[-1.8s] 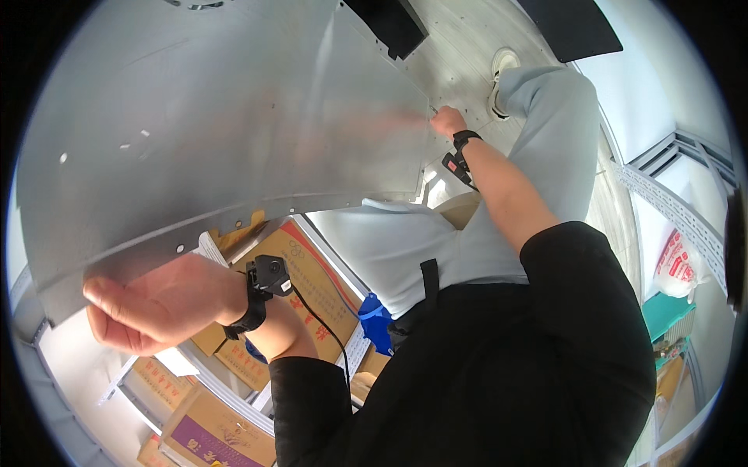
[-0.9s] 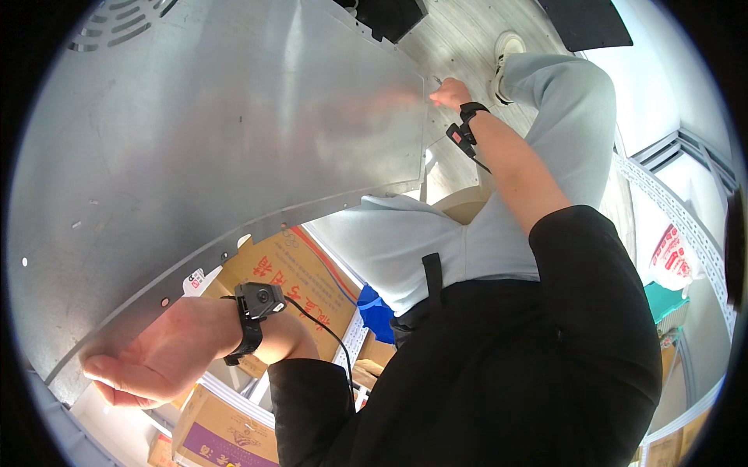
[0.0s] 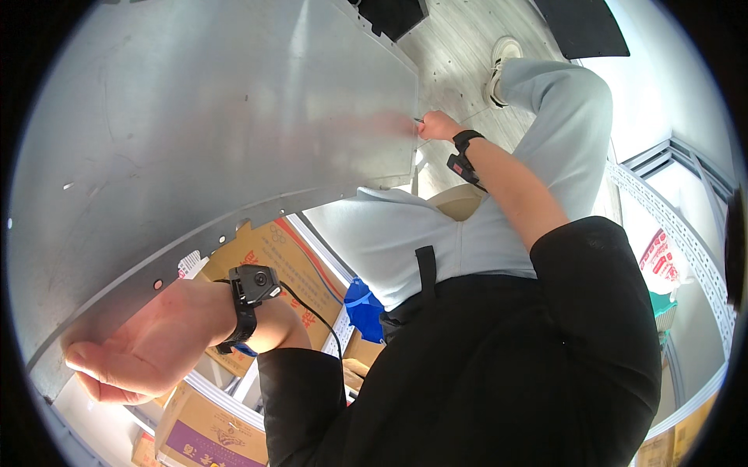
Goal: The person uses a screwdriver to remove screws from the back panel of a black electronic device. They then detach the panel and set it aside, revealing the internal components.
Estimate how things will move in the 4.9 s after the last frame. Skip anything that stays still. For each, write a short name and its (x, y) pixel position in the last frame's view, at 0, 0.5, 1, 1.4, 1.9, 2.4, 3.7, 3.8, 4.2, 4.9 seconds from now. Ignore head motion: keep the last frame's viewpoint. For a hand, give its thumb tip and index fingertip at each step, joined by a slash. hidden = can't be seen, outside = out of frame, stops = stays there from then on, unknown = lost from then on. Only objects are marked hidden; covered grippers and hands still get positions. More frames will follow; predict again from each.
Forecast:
gray metal back panel: (234, 123) (228, 126) (228, 125) (232, 118) (197, 117) (240, 89) hidden hidden outside outside
gray-handled screwdriver: (430, 124) (444, 139) (440, 137) (442, 120) (450, 66) (472, 29) hidden hidden hidden (650, 37)
left hand: (72, 351)/(76, 347) (80, 357)/(84, 350) (81, 358)/(89, 353) (73, 355)/(83, 352) (72, 349)/(85, 338) (109, 304)/(132, 313) outside outside outside outside
right hand: (426, 133)/(429, 134) (416, 149)/(420, 146) (413, 147)/(416, 143) (433, 139)/(437, 139) (432, 66)/(433, 71) (412, 15)/outside unknown

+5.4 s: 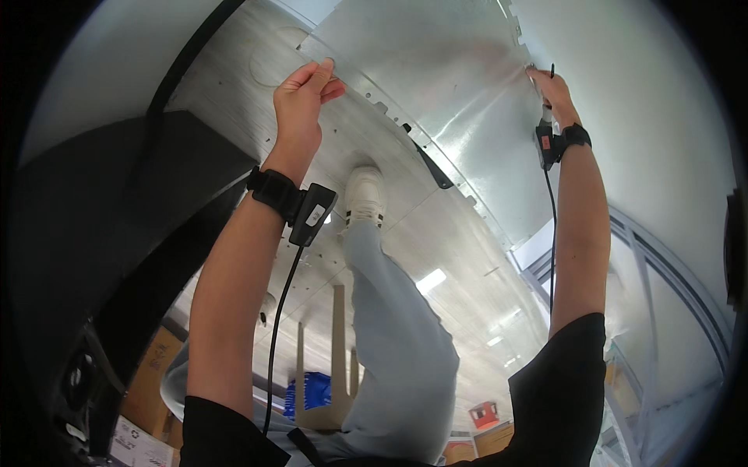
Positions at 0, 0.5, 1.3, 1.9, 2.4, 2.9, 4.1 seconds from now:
gray metal back panel: (450, 82) (450, 89) (479, 142) stops
gray-handled screwdriver: (548, 103) (554, 125) (293, 452) (219, 445) (185, 406) (86, 236) (137, 267)
black appliance with tubes: (111, 269) (111, 269) (111, 269) (111, 269) (111, 269) (92, 262) (100, 235)
left hand: (329, 61)/(332, 68) (330, 67)/(332, 65) (321, 449)/(294, 412) (238, 457)/(244, 441) (141, 364)/(129, 345) (115, 365)/(103, 357) (138, 332)/(126, 328)
right hand: (529, 71)/(530, 79) (538, 89)/(543, 81) outside/(98, 415) (246, 457)/(225, 427) (189, 411)/(188, 383) (85, 259)/(97, 226) (98, 249)/(110, 231)

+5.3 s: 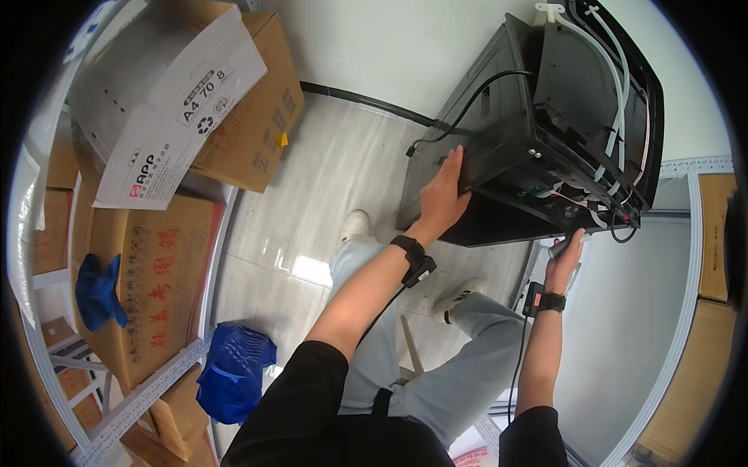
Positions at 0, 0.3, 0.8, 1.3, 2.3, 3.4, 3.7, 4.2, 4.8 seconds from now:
gray-handled screwdriver: (563, 244) (567, 242) (563, 245) (577, 240) (586, 234) (552, 235) (549, 237) (543, 239) (537, 238)
black appliance with tubes: (543, 158) (543, 151) (545, 155) (553, 162) (547, 175) (517, 162) (509, 158) (507, 160) (500, 158)
left hand: (464, 190)/(460, 147) (468, 186)/(462, 146) (461, 182)/(456, 139) (461, 189)/(457, 145) (457, 178)/(455, 136) (432, 191)/(426, 172) (423, 189)/(419, 184) (426, 195)/(422, 183) (414, 199)/(416, 187)
right hand: (583, 229)/(574, 228) (585, 228)/(576, 227) (581, 230)/(571, 232) (583, 228)/(574, 228) (582, 223)/(571, 227) (547, 227)/(539, 231) (541, 231)/(538, 230) (532, 234)/(528, 236) (530, 231)/(523, 238)

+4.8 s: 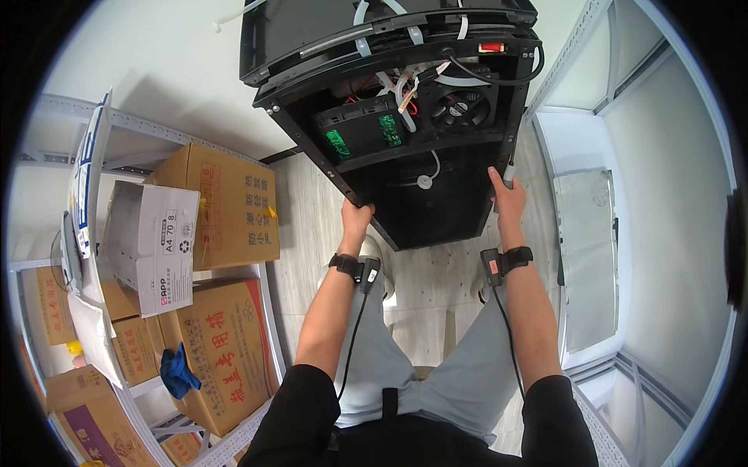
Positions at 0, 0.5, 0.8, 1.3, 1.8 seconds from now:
black appliance with tubes: (403, 123) (408, 121) (407, 116) (404, 115) (390, 109)
left hand: (369, 207)/(367, 195) (371, 209)/(362, 192) (372, 208)/(361, 188) (358, 204)/(336, 187) (436, 123)/(407, 109)

